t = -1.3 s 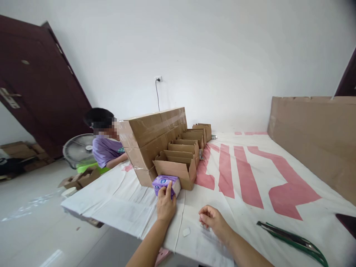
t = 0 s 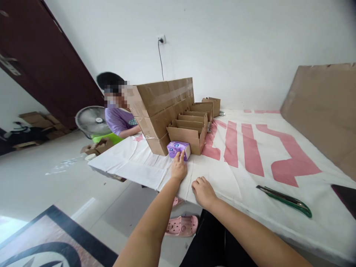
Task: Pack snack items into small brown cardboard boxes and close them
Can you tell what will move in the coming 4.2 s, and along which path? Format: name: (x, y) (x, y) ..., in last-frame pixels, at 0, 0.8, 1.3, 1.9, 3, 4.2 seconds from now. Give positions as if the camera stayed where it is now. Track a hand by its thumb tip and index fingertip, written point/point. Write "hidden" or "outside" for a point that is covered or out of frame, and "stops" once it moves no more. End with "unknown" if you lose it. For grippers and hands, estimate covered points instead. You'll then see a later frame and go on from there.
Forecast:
small white sticker: hidden hidden (196, 189) (196, 191) (196, 188) (203, 191)
right hand: (194, 189)/(192, 190) (197, 191)/(194, 189) (198, 186)/(196, 186) (205, 148)/(203, 146) (197, 188)/(195, 184) (205, 190)/(200, 190)

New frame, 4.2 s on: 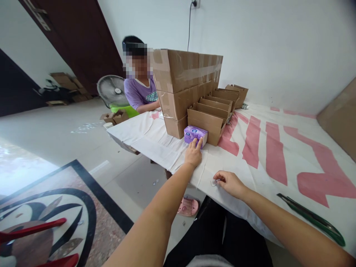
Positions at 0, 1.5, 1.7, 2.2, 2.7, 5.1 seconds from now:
small white sticker: (215, 182) (216, 186) (216, 186) (216, 187) (215, 186) (259, 220)
left hand: (198, 151)/(201, 138) (199, 151)/(201, 138) (198, 151)/(201, 138) (198, 151)/(201, 138) (198, 151)/(201, 138) (207, 153)/(204, 136)
right hand: (218, 183)/(213, 181) (219, 183)/(215, 183) (218, 180)/(217, 183) (214, 184)/(215, 183) (216, 185)/(215, 183) outside

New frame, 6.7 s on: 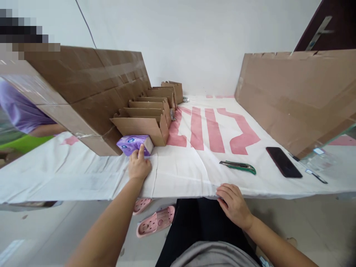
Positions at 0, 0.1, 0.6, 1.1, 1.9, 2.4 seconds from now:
right hand: (221, 196)/(217, 195) (221, 196)/(217, 197) (225, 200)/(221, 203) (221, 192)/(214, 191) (220, 197)/(216, 195) (221, 195)/(218, 198)

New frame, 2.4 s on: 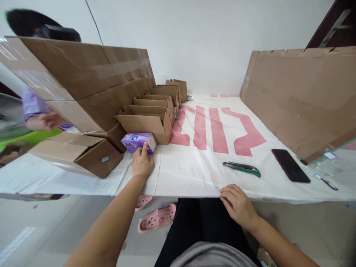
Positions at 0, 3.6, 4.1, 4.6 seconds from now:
small taped brown cardboard box: (78, 154) hidden (106, 172) (169, 171)

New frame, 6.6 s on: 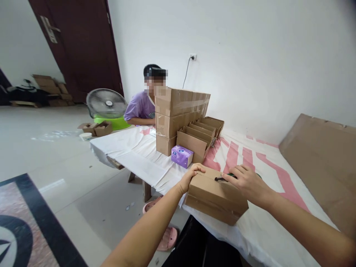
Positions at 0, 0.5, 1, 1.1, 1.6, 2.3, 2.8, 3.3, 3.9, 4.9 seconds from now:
green utility knife: (234, 177) (260, 194) (276, 230) stops
left hand: (197, 173)/(204, 172) (197, 173)/(204, 172) (197, 173)/(203, 172) (197, 173)/(203, 172) (197, 173)/(203, 172) (197, 171)/(202, 172) (198, 171)/(203, 172) (197, 171)/(203, 172) (197, 167)/(203, 172) (211, 171)/(209, 173)
right hand: (236, 177)/(223, 176) (267, 196)/(254, 190) (257, 203)/(251, 201) (248, 187)/(244, 187) (224, 180)/(223, 183) outside outside outside (239, 199)/(238, 187) (238, 208)/(235, 201)

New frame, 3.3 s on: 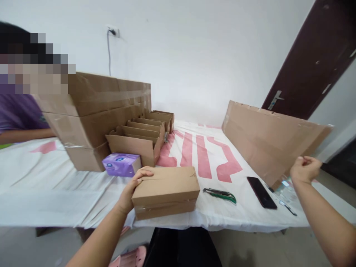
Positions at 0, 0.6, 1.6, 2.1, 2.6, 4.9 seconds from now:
small taped brown cardboard box: (166, 191) (171, 191) (170, 193) (172, 190) (173, 189) (180, 194)
left hand: (142, 179)/(151, 176) (140, 175)/(150, 176) (155, 173)/(154, 176) (163, 195)/(148, 197) (143, 195)/(140, 195) (137, 210)/(147, 205)
right hand: (297, 158)/(301, 157) (190, 188)/(189, 176) (187, 199)/(186, 192) (181, 190)/(191, 188) (191, 184)/(184, 162) unknown

